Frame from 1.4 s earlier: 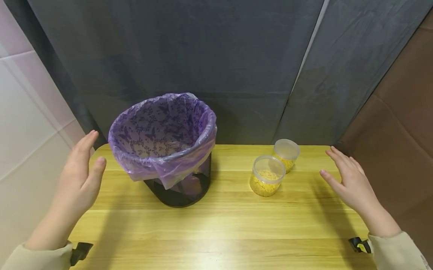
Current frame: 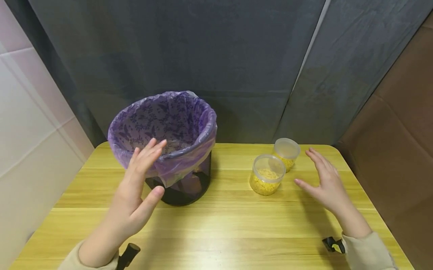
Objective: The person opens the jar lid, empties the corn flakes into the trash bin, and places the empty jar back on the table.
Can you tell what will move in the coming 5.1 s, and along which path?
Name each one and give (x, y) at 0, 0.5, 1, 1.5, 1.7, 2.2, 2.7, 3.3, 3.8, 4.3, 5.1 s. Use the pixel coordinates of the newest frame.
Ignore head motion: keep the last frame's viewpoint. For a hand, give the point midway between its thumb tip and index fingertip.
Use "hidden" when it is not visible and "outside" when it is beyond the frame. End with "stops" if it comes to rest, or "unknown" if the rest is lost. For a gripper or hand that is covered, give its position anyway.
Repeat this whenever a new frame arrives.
left hand: (153, 167) (175, 177) (192, 182) (199, 177) (201, 175) (211, 171) (218, 172) (220, 175) stops
right hand: (290, 165) (284, 166) (280, 168) (272, 167) (269, 166) (260, 165) (256, 165) stops

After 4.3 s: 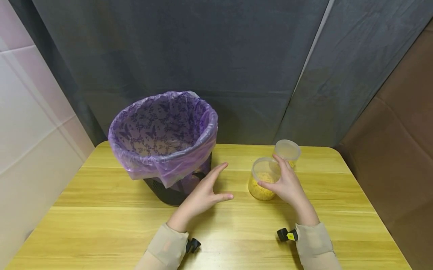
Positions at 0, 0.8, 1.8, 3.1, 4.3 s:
clear plastic jar of corn flakes: (265, 179) hidden (259, 183) (249, 194) (242, 201)
translucent round jar lid: (267, 171) hidden (262, 174) (251, 186) (244, 194)

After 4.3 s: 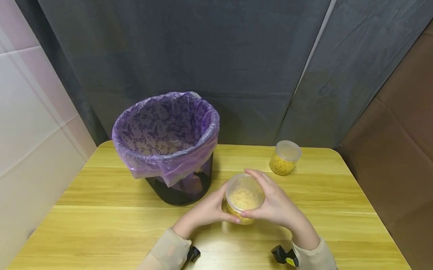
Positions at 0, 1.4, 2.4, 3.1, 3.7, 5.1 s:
clear plastic jar of corn flakes: (244, 201) (237, 216) stops
translucent round jar lid: (246, 194) (239, 208) stops
left hand: (230, 197) (225, 211) (223, 214) stops
right hand: (233, 191) (228, 207) (226, 210) (225, 210) stops

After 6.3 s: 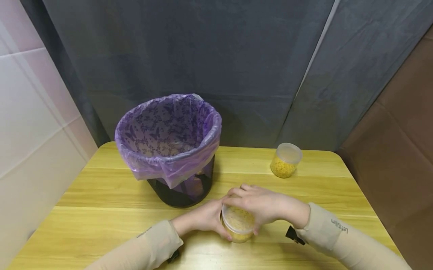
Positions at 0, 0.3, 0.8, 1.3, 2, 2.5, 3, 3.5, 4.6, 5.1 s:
right hand: (229, 217) (229, 217) (226, 214) (225, 214) (228, 216) (227, 219) (224, 215) (222, 216) (225, 219) (221, 211)

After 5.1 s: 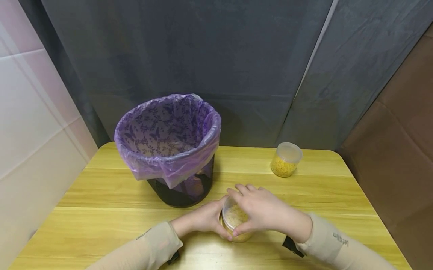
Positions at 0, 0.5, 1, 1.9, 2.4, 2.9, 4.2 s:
translucent round jar lid: (240, 213) (240, 212) (240, 212) (240, 212) (246, 205) (256, 196) (281, 194)
right hand: (221, 211) (223, 211) (223, 211) (225, 211) (232, 202) (241, 194) (264, 192)

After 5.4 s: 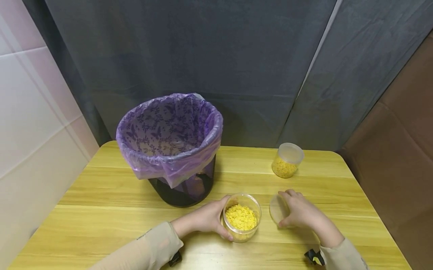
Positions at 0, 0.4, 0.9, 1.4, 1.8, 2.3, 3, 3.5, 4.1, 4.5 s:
clear plastic jar of corn flakes: (241, 218) (241, 218) (241, 218) (242, 218) (242, 219) (240, 222) (233, 218) (227, 219) (217, 217) (212, 217)
right hand: (269, 208) (268, 210) (268, 210) (268, 210) (268, 209) (268, 209) (268, 210) (268, 210) (265, 201) (260, 182)

